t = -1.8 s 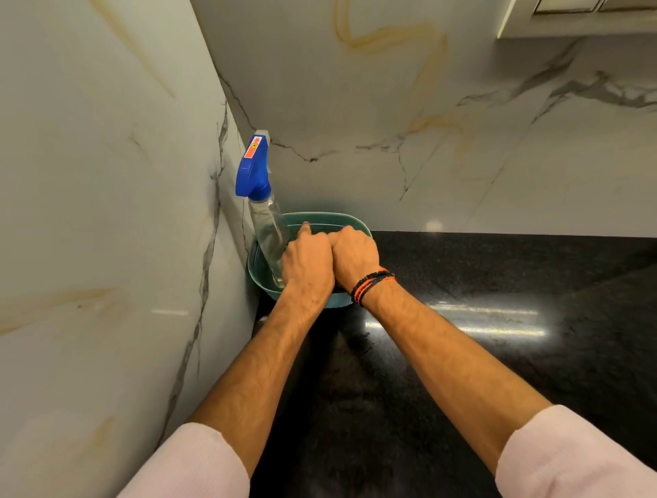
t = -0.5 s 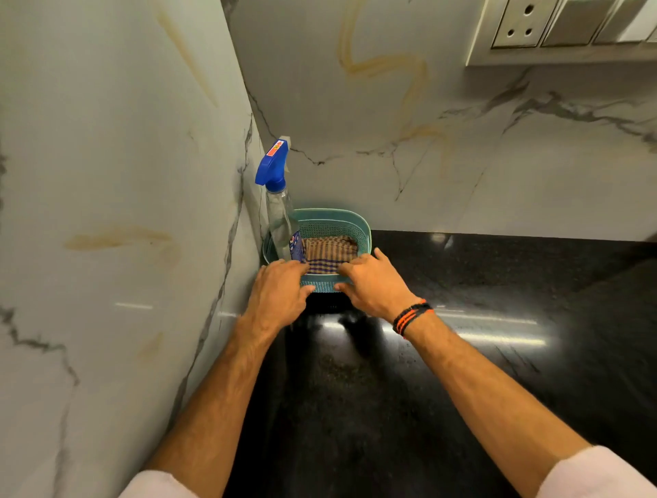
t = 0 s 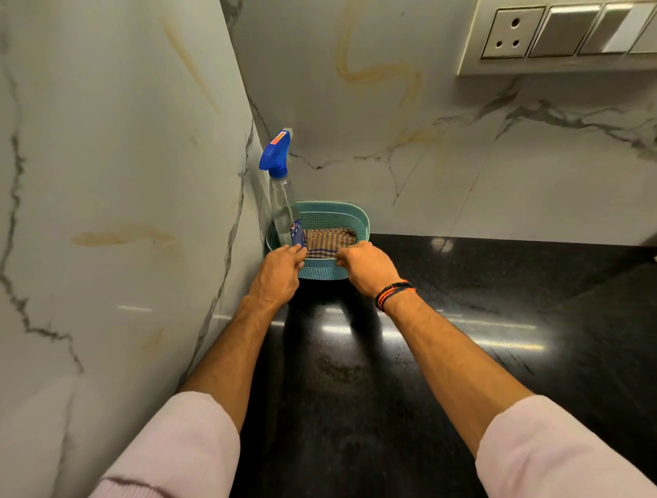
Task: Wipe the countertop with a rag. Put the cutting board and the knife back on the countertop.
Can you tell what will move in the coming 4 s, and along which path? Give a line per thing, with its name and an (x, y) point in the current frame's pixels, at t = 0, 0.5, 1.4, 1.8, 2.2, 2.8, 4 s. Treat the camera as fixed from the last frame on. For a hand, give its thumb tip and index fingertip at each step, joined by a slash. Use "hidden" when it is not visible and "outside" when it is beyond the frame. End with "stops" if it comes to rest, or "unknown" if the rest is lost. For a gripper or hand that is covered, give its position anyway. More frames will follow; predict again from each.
left hand: (300, 260)/(304, 244) (311, 310)/(292, 282) outside outside outside outside outside
right hand: (340, 262)/(340, 262) (373, 303)/(373, 285) outside outside outside outside outside

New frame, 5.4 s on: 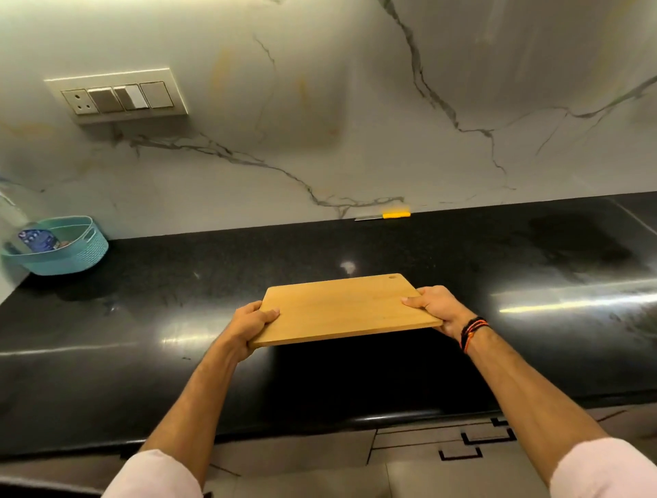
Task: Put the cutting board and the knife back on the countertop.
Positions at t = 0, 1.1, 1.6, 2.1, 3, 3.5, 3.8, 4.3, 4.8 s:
wooden cutting board: (344, 308) (341, 328) (339, 326) stops
yellow-handled knife: (384, 216) (384, 216) (384, 216) (384, 216) (381, 214) (379, 220) (377, 219) (404, 256) (421, 315)
left hand: (279, 314)/(270, 308) (285, 339)/(260, 338) (288, 345)/(273, 330) (324, 328)/(309, 315) (348, 306)/(329, 287) (348, 307)/(329, 288) (348, 308)/(329, 288) (348, 306)/(329, 292) (336, 332)/(320, 311)
right hand: (403, 303)/(402, 303) (397, 328)/(405, 324) (371, 343)/(395, 310) (372, 344)/(388, 317) (388, 230)/(386, 216) (387, 227)/(385, 215) (387, 229)/(382, 216) (405, 262)/(404, 256) (417, 314)/(421, 302)

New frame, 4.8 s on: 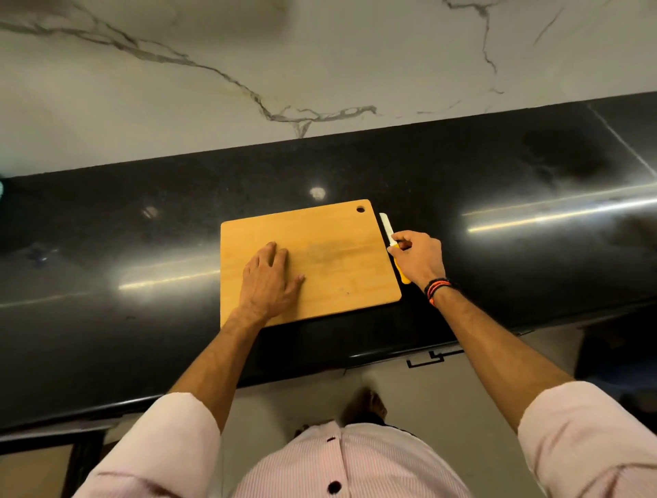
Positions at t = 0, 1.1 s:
left hand: (302, 274)/(283, 252) (284, 307)/(273, 288)
right hand: (391, 248)/(395, 234) (342, 278)/(350, 263)

